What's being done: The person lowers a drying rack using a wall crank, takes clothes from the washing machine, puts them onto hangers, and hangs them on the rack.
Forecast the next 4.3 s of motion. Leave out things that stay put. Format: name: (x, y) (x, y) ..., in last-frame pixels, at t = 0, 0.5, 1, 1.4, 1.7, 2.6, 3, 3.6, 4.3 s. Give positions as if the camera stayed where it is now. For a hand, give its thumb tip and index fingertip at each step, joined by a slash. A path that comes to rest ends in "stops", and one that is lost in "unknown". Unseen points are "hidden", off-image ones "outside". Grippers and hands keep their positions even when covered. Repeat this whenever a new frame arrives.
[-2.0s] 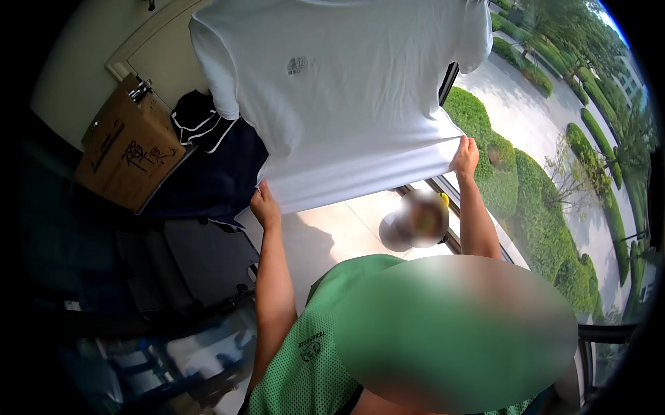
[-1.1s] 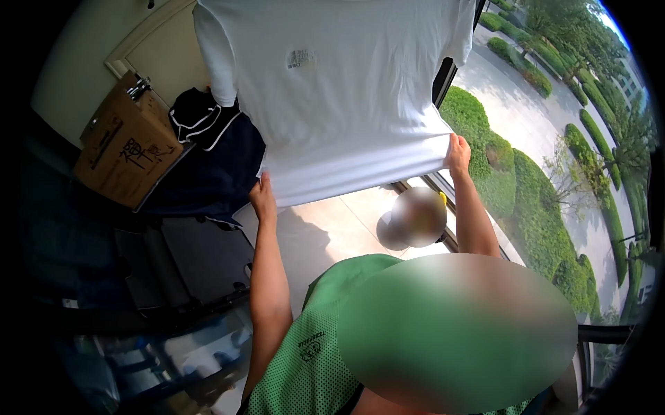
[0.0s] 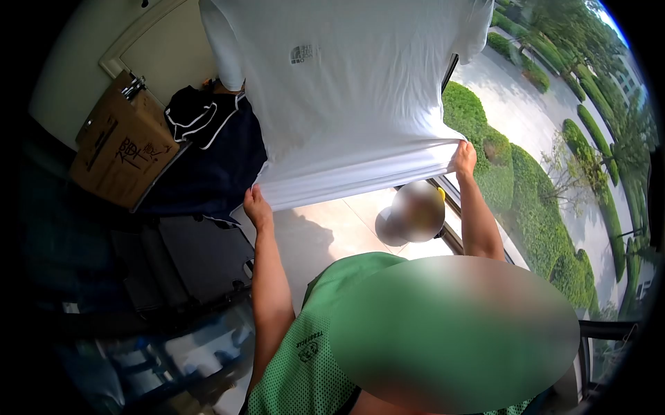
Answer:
white T-shirt: (351, 88) (352, 87) (344, 84) (332, 70) (324, 68) (334, 73) (327, 62) (331, 65) (335, 64)
left hand: (255, 183)/(259, 186) (251, 184)/(256, 185) (266, 183)/(267, 184) (285, 156)/(287, 152) (252, 117)/(262, 126) (252, 118)/(256, 125) (244, 79)/(241, 73) (206, 83)/(205, 80) (258, 121)/(272, 131)
right hand: (463, 140)/(460, 148) (465, 140)/(461, 147) (452, 140)/(449, 146) (413, 110)/(409, 107) (424, 79)/(414, 87) (436, 80)/(428, 89) (441, 25)/(430, 24) (464, 17)/(459, 21) (424, 77)/(416, 82)

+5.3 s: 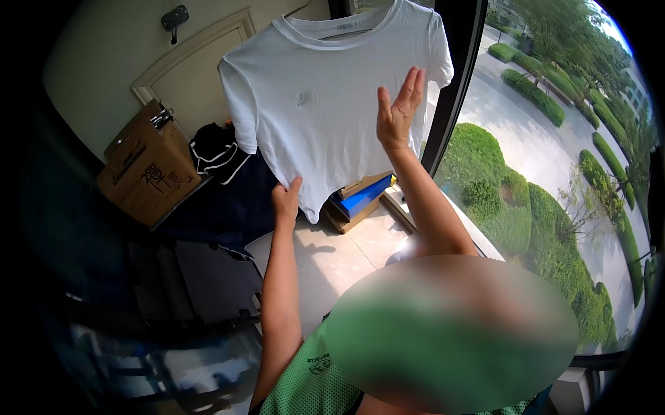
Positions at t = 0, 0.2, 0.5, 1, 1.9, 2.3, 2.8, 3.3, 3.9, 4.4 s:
left hand: (300, 176)/(298, 176) (299, 189)/(298, 190) (341, 221)/(339, 227) (466, 370)/(463, 366) unknown
right hand: (379, 89)/(415, 69) (351, 218)/(355, 211) (392, 252)/(398, 249) (453, 387)/(449, 385) unknown

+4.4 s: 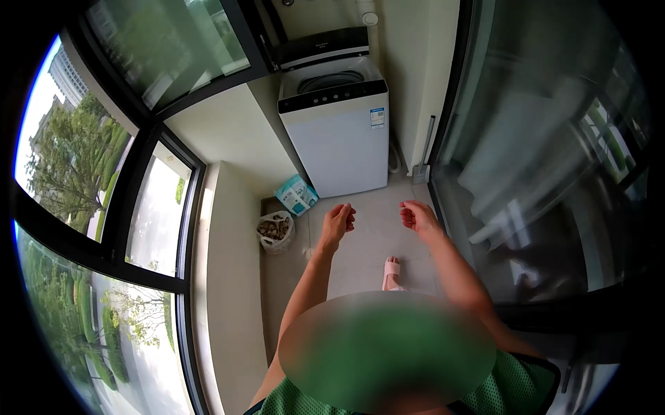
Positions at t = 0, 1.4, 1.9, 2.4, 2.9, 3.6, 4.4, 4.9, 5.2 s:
black-framed window sash: (171, 47) (205, 44) (151, 102) (104, 161) (95, 171) (147, 113) stops
left hand: (345, 204)/(352, 214) (272, 99)/(268, 101) (196, 183)/(183, 194) (142, 230)/(127, 248) unknown
right hand: (404, 204)/(400, 207) (256, 79)/(246, 84) (185, 161)/(178, 177) (138, 221)/(135, 219) (138, 221)/(130, 212) (167, 159)/(163, 150) (332, 84)/(333, 87) (330, 128)/(331, 131) (325, 140)/(327, 144)

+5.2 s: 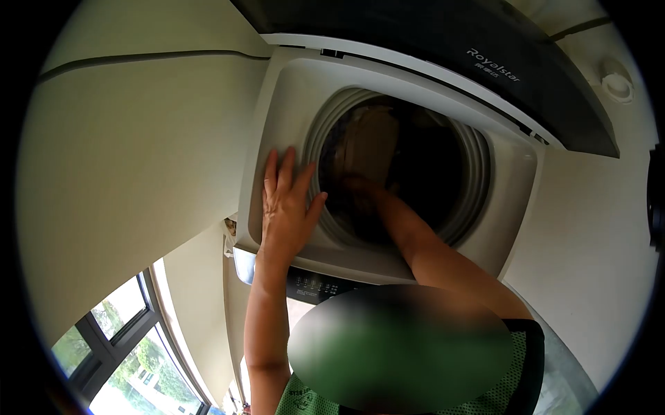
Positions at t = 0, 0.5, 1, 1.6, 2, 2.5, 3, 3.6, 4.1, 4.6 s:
beige garment: (366, 143) (365, 148) (366, 153) (373, 160) (319, 159) (301, 176) (335, 190) (376, 347) hidden hidden
gray-brown shorts: hidden hidden hidden hidden hidden (406, 175) (468, 206) outside outside outside
left hand: (319, 194)/(312, 166) (322, 195)/(314, 168) (321, 196)/(314, 169) (341, 200)/(325, 166) (308, 181)/(302, 178) (297, 198)/(290, 181) (332, 202)/(322, 203) (310, 360)/(304, 288) outside outside
right hand: (342, 186)/(343, 184) (352, 180)/(351, 180) (362, 174)/(360, 169) (367, 141)/(349, 127) (376, 142)/(368, 143) (401, 195)/(400, 185) (519, 157)/(499, 122) unknown

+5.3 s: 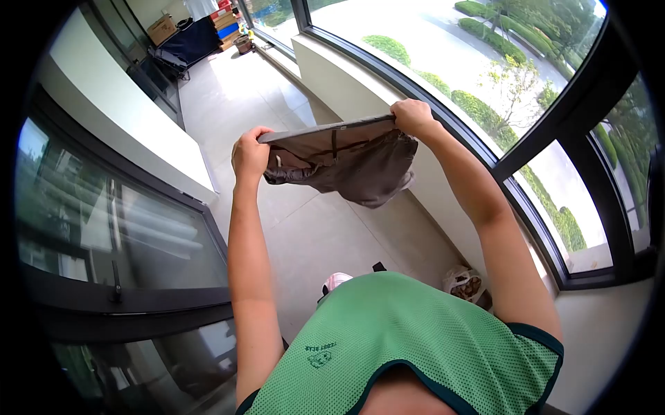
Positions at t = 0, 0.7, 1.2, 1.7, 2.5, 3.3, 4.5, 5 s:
gray-brown shorts: (343, 161) (269, 112) (231, 79) (230, 80) (196, 39) (196, 53) (185, 35) (184, 30)
left hand: (262, 140)/(268, 134) (213, 111)/(217, 122) (192, 89)/(193, 91) (191, 93)/(193, 94) (175, 54)/(174, 52) (169, 59)/(170, 59) (172, 38)/(174, 37) (180, 22)/(181, 22)
right hand: (400, 118)/(399, 117) (290, 68)/(291, 70) (267, 38)/(271, 37) (250, 49)/(248, 49) (216, 24)/(213, 21) (212, 33)/(210, 33) (202, 21)/(203, 21) (198, 6)/(202, 5)

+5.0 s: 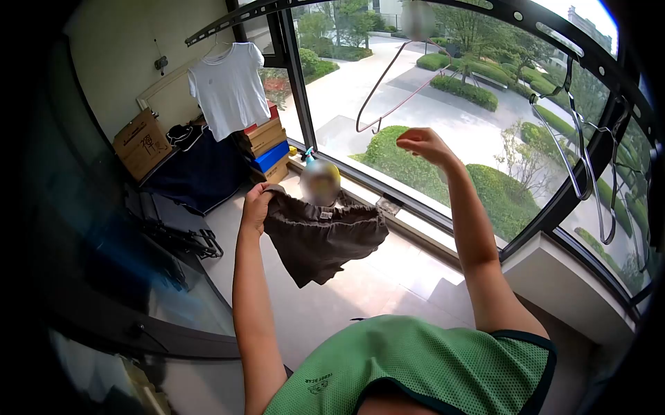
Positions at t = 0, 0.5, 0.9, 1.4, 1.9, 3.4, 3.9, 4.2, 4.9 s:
gray-brown shorts: (320, 237) (277, 210) (300, 220) (282, 221) (253, 230) (265, 226) (271, 227) (268, 229) (295, 235)
pink wire hanger: (403, 85) (410, 67) (425, 61) (372, 162) (305, 183) (300, 175) (301, 158) (306, 162) (287, 188)
left hand: (273, 188)/(276, 185) (268, 172)/(263, 172) (268, 169)/(264, 172) (257, 174)/(253, 181) (226, 180)/(224, 188) (251, 185)/(247, 192) (258, 167)/(243, 183) (254, 169)/(239, 187) (241, 206)/(233, 222)
right hand: (398, 142)/(397, 139) (408, 24)/(409, 28) (424, 31)/(421, 30) (384, 136)/(384, 149) (311, 166)/(316, 170) (289, 152)/(298, 155) (315, 207)/(309, 199) (313, 236)/(305, 234) (369, 205)/(362, 195)

